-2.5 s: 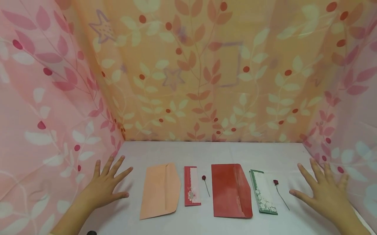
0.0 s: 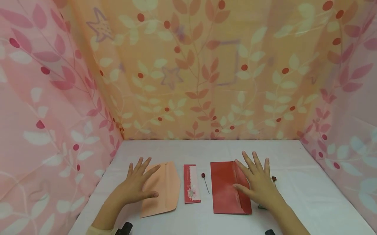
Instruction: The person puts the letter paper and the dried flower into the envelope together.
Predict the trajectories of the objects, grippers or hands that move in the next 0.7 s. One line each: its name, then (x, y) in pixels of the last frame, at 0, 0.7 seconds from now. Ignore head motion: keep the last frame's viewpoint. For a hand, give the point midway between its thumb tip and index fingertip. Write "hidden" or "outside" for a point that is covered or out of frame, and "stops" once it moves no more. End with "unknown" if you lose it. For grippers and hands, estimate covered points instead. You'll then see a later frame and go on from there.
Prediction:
right hand: (235, 175) (218, 178)

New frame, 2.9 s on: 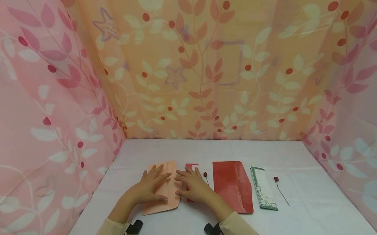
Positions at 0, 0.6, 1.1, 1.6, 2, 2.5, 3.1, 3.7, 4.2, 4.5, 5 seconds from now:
left hand: (167, 188) (167, 188) (168, 192) (166, 195) (162, 194) stops
right hand: (174, 188) (173, 192) (173, 191) (173, 192) (173, 192) (173, 193) (180, 192) (188, 185) (193, 186) (195, 192) (197, 194)

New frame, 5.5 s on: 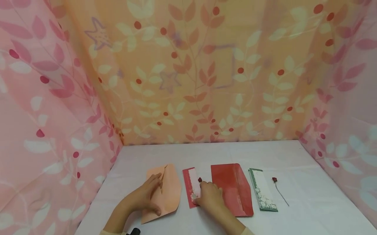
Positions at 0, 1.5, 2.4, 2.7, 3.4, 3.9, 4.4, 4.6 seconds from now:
red-bordered letter paper: (192, 187) (191, 186) (181, 185) (178, 185) (174, 185) (171, 187) stops
right hand: (196, 197) (197, 192) (187, 188) (183, 185) (178, 184) (176, 186) (176, 183) (176, 180)

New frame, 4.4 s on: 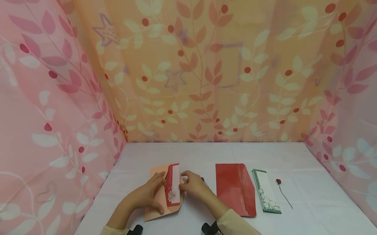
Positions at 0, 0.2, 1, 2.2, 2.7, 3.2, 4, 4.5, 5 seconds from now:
right hand: (179, 182) (179, 179) (176, 180) (170, 182) (166, 183) (164, 183) (162, 185) (167, 185) (173, 187)

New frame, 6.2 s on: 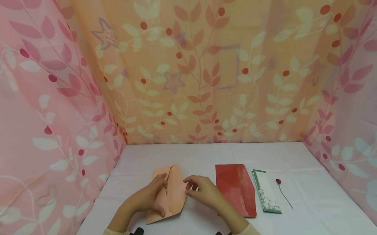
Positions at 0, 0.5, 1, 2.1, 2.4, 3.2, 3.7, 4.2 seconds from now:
short-stemmed dried red rose: (206, 185) (206, 185) (206, 185) (205, 182) (205, 182) (205, 181) (201, 180) (194, 180)
right hand: (183, 189) (193, 180) (202, 178) (204, 186) (205, 186) (205, 184) (201, 183) (194, 183)

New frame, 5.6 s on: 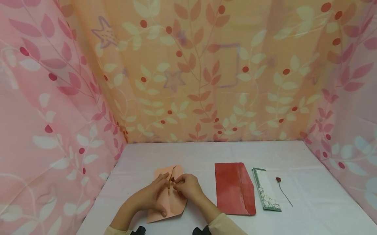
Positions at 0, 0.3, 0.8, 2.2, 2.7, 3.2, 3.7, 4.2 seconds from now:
right hand: (173, 187) (171, 186) (167, 187) (167, 194) (172, 190) (180, 188) (182, 188) (185, 187)

